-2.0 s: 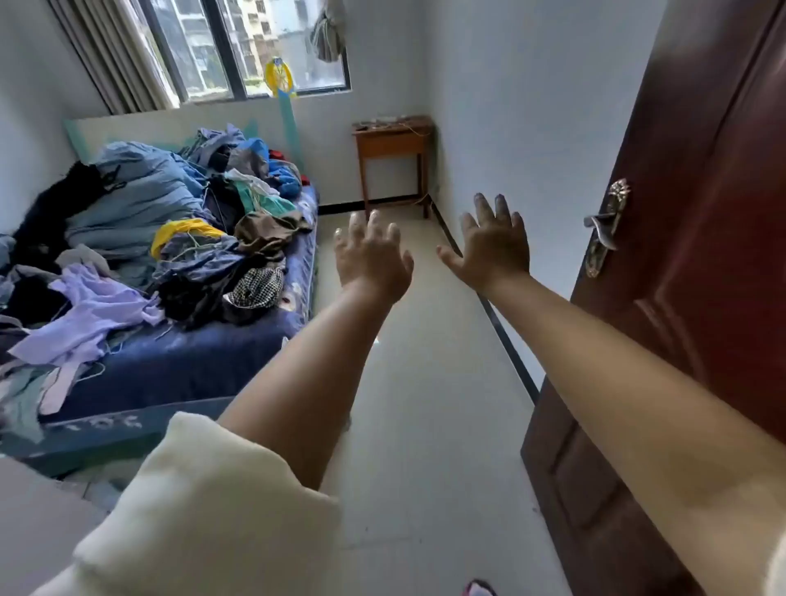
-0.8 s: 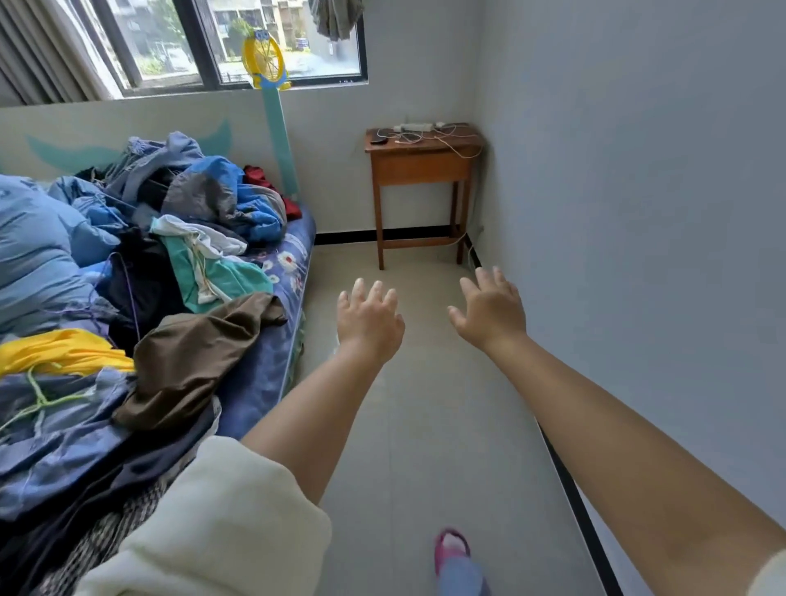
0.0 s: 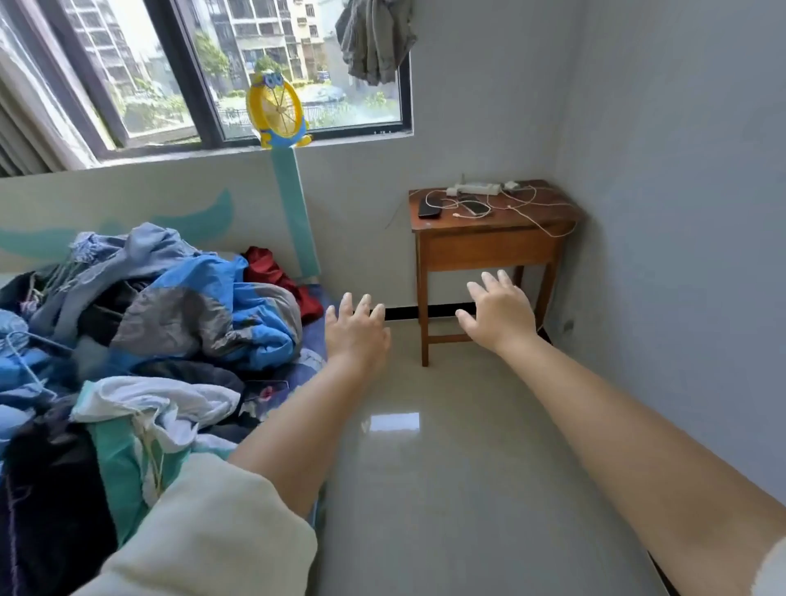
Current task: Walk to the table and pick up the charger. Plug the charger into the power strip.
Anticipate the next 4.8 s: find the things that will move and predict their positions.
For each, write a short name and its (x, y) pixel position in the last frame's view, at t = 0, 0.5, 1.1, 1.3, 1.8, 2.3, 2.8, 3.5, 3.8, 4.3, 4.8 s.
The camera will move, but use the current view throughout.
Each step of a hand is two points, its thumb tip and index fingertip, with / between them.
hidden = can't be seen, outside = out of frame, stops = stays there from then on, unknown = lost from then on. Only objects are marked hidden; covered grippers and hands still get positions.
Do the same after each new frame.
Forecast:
white charger plug: hidden (451, 192) (451, 192) (451, 192) (451, 192) (451, 192) (448, 195) (463, 180) (475, 172) (470, 177) (470, 179)
thick white data cable: (442, 204) (442, 204) (442, 204) (442, 204) (442, 204) (442, 204) (442, 204) (449, 194) (451, 191) (450, 193) (448, 197)
left hand: (385, 323)/(379, 301) (405, 230)/(404, 219) (410, 194)/(409, 189) (420, 192)/(420, 189) (443, 199)/(442, 196) (441, 204)/(438, 199) (441, 204)/(439, 198) (441, 195)/(432, 190) (447, 179)/(443, 180) (439, 199)/(431, 197) (440, 198)/(431, 196)
right hand: (459, 309)/(470, 283) (451, 218)/(459, 206) (453, 193)/(460, 187) (459, 192)/(466, 187) (474, 196)/(478, 193) (460, 192)/(459, 190) (448, 195)/(447, 192) (462, 181)/(461, 179) (474, 172)/(474, 170) (471, 174)/(472, 174) (466, 179)/(468, 177)

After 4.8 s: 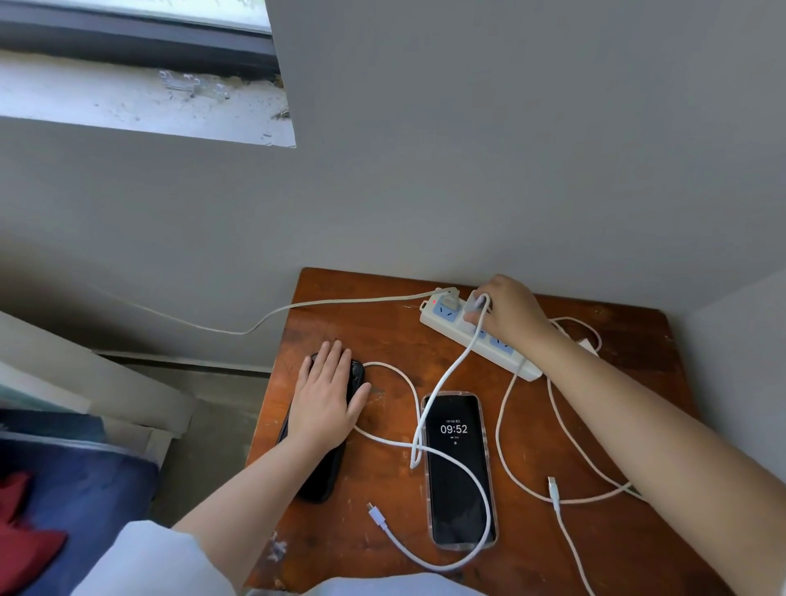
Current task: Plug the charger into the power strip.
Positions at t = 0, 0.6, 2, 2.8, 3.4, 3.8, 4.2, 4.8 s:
left hand: (367, 375)/(346, 338) (363, 373)/(345, 337) (433, 326)/(437, 293) (433, 328)/(435, 293) (432, 329)/(433, 292) (433, 328)/(435, 291) (433, 328)/(434, 292) (393, 358)/(399, 323)
right hand: (464, 311)/(474, 294) (461, 311)/(473, 293) (465, 324)/(474, 302) (464, 314)/(474, 292) (463, 315)/(471, 292) (469, 327)/(479, 304) (465, 321)/(476, 299) (468, 320)/(478, 293)

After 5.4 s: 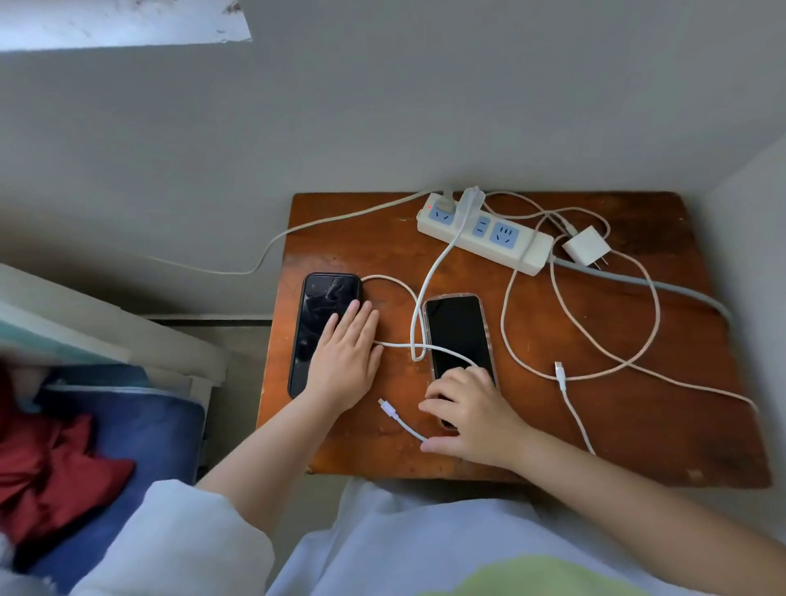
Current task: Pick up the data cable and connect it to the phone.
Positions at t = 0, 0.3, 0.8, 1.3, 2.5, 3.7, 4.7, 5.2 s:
phone in clear case: (462, 354) (462, 354) (462, 354) (462, 354) (462, 354) (462, 354) (460, 360) (479, 358)
thick white data cable: (391, 345) (390, 342) (396, 344) (410, 318) (363, 401) (392, 422) (362, 422) (368, 432)
left hand: (382, 339)/(374, 302) (380, 338)/(375, 301) (379, 333)/(390, 326) (404, 354)/(393, 368) (359, 355)/(335, 297) (402, 383)/(414, 336) (452, 416)/(523, 392) (493, 417)/(547, 345)
right hand: (425, 455)/(429, 421) (430, 431)/(429, 427) (491, 418)/(486, 406) (490, 370)/(487, 348) (468, 375)/(444, 365) (495, 403)/(502, 384) (548, 441)/(545, 439) (563, 451)/(572, 450)

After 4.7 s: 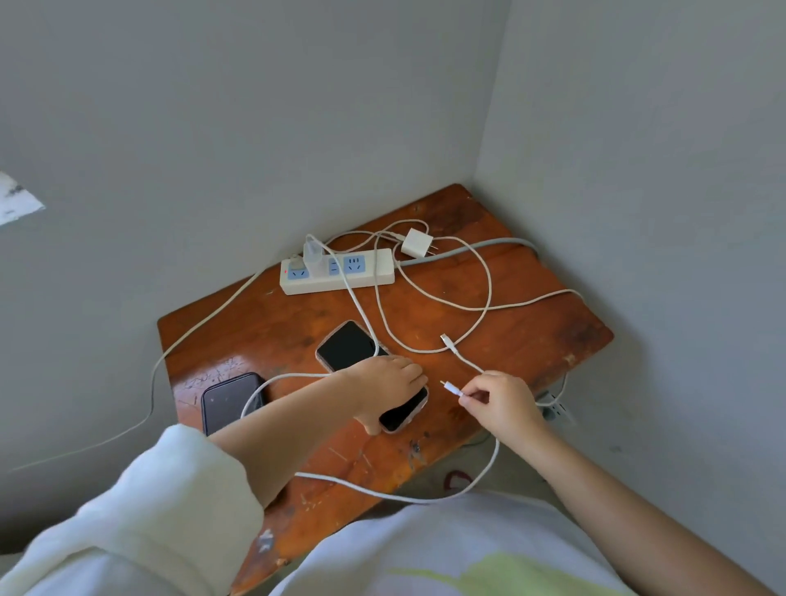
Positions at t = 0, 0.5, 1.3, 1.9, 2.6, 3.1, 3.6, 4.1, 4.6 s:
phone in clear case: (371, 376) (381, 363) (378, 366) (380, 373) (379, 379) stops
thick white data cable: (307, 476) (311, 472) (302, 479) (301, 481) (301, 483) (276, 405) stops
left hand: (385, 424)/(428, 371) (408, 400)/(416, 322) (409, 404)/(418, 328) (415, 409)/(423, 334) (414, 418)/(426, 346) (393, 425)/(434, 371) (389, 415)/(423, 399) (401, 415)/(428, 393) (357, 416)/(346, 369)
right hand: (459, 393)/(457, 393) (462, 389)/(462, 383) (450, 375)/(453, 372) (443, 374)/(443, 374) (447, 411)/(450, 405) (465, 417)/(464, 410) (460, 408)/(450, 384) (459, 409)/(449, 384) (452, 413)/(449, 389)

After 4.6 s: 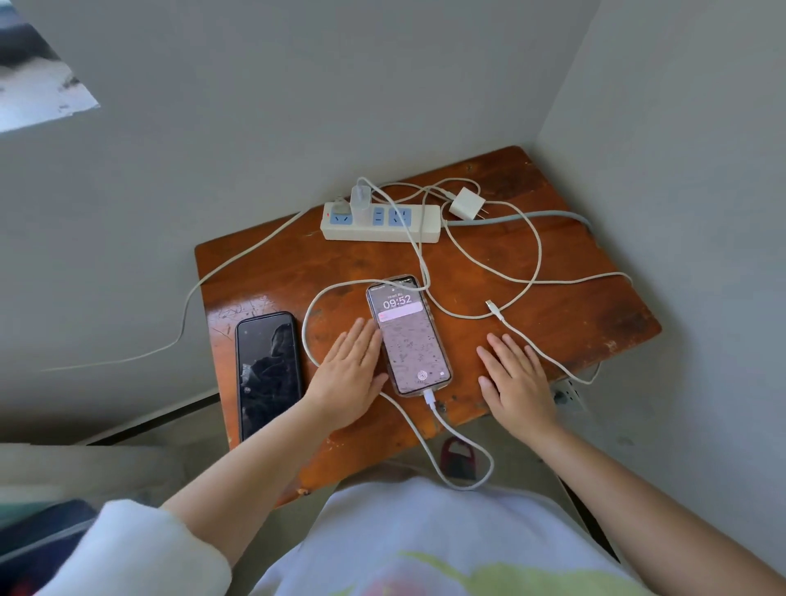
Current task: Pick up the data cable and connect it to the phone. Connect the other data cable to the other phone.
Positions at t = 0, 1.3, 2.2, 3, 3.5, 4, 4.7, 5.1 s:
white charger plug: (467, 204) (465, 200) (465, 193) (408, 202) (400, 186) (408, 187) (403, 186) (398, 195)
long thin white data cable: (532, 281) (532, 281) (534, 277) (534, 274) (522, 275) (523, 274) (545, 273) (546, 274)
left hand: (388, 369)/(382, 322) (359, 299)/(336, 278) (354, 302)/(332, 279) stops
right hand: (482, 381)/(481, 358) (465, 215)/(465, 196) (457, 191)/(445, 169) (386, 204)/(391, 183) (397, 185)/(390, 172) (413, 187)/(407, 175) (405, 183)/(404, 176) (396, 196)/(394, 185)

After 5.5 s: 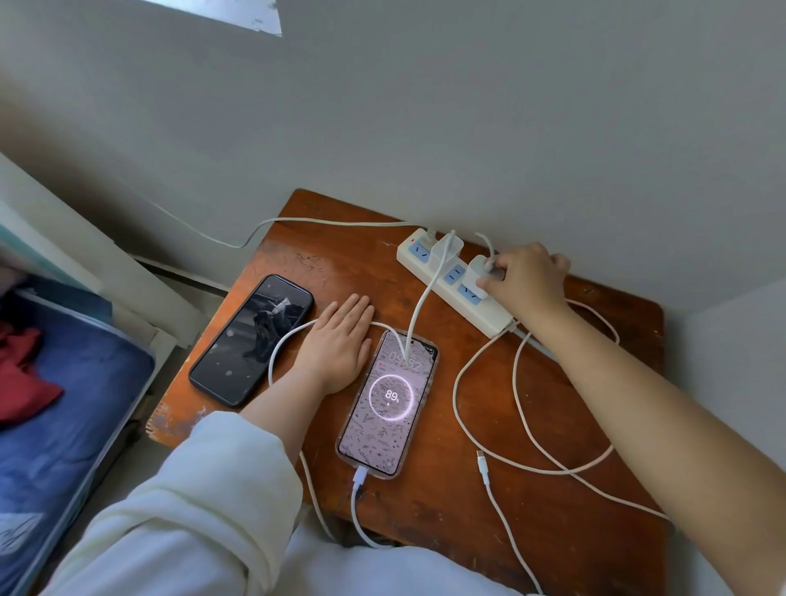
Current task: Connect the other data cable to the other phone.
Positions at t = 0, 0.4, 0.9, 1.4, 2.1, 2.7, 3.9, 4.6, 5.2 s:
long thin white data cable: (567, 472) (568, 472) (569, 472) (570, 473) (577, 484) (561, 539) (583, 509) (617, 535) (549, 471)
left hand: (373, 333)/(372, 296) (373, 333)/(373, 297) (373, 333)/(372, 296) (374, 333)/(374, 296) (368, 348)/(378, 308) (235, 387)/(270, 350) (527, 533)/(559, 512) (575, 482)/(582, 469) (382, 425)/(426, 410)
right hand: (481, 270)/(494, 260) (481, 275)/(493, 262) (484, 275)/(495, 262) (487, 288)/(495, 262) (482, 497)/(497, 484) (354, 511)/(361, 500) outside outside (402, 522)/(405, 516)

